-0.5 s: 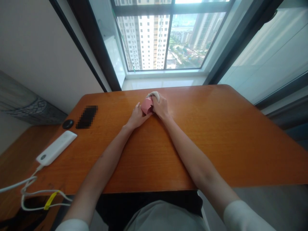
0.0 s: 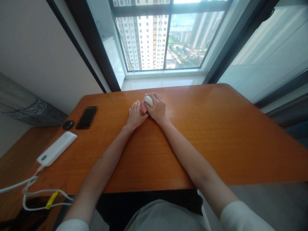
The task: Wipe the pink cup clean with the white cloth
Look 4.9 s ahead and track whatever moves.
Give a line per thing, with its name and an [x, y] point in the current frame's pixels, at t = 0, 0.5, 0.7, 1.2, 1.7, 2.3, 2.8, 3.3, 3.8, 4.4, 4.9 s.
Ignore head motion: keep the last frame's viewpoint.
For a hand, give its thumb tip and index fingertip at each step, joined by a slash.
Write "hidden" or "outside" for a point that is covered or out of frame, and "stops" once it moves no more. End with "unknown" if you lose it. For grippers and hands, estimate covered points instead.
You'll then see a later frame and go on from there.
white cloth: [149, 100] [145, 101] [152, 99] [152, 99] [141, 103] [155, 101] [158, 89] [143, 102] [151, 99] [151, 90] [143, 102]
left hand: [148, 114]/[141, 100] [144, 111]/[142, 104] stops
right hand: [145, 101]/[146, 96] [141, 102]/[141, 97] [150, 98]/[146, 98] [150, 97]/[145, 96] [132, 111]/[131, 100] [153, 96]/[148, 98] [153, 91]/[154, 81] [132, 109]/[133, 100] [148, 97]/[146, 97] [147, 92]/[144, 85] [133, 108]/[133, 101]

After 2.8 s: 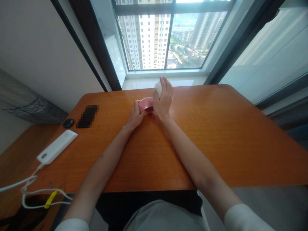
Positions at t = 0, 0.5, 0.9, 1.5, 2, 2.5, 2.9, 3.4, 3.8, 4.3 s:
white cloth: [159, 89] [144, 101] [152, 98] [152, 89] [144, 102] [151, 100] [159, 99] [142, 102] [142, 100] [153, 101]
right hand: [154, 91]/[155, 80] [133, 108]/[134, 99] [149, 96]/[147, 97] [148, 91]/[145, 84] [134, 108]/[134, 100] [152, 95]/[148, 99] [165, 91]/[158, 95] [130, 110]/[130, 100] [138, 100]/[138, 97] [158, 92]/[152, 98]

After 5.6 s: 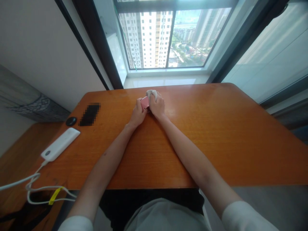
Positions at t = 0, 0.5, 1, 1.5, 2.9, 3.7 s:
white cloth: [153, 95] [156, 100] [149, 99] [147, 99] [157, 101] [147, 100]
right hand: [152, 93]/[149, 96] [159, 94]/[153, 99] [146, 100]/[146, 94] [140, 100]/[143, 99] [158, 92]/[153, 97] [136, 104]/[136, 101]

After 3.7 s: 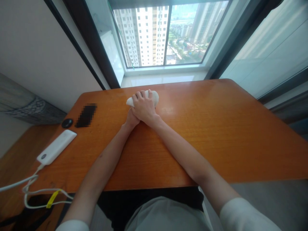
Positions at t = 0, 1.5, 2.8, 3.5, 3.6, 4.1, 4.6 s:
white cloth: [143, 99] hidden [143, 99] [147, 97] [151, 95] [165, 90] [144, 98]

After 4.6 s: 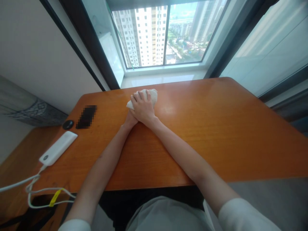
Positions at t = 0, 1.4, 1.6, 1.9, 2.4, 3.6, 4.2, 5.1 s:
white cloth: [143, 99] [139, 100] [141, 99] [139, 98] [151, 99] [143, 98] [150, 98] [140, 100]
right hand: [130, 107]/[130, 98] [129, 106]/[125, 95] [130, 107]/[129, 101] [134, 100]/[132, 97] [153, 91]/[148, 96] [132, 106]/[130, 98] [150, 92]/[145, 95] [130, 110]/[128, 99]

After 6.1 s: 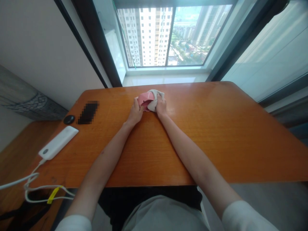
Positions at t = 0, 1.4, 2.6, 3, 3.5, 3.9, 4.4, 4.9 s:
pink cup: [146, 101] hidden [137, 102] stops
white cloth: [155, 99] [149, 99] [144, 98] [139, 98] [145, 98] stops
left hand: [142, 106]/[141, 99] [143, 103]/[141, 98] [139, 100]/[136, 98] stops
right hand: [159, 93]/[154, 97] [140, 105]/[137, 94] [144, 100]/[142, 91] [141, 103]/[138, 92] [144, 101]/[142, 90] [144, 101]/[142, 90] [144, 100]/[143, 89] [142, 102]/[140, 91]

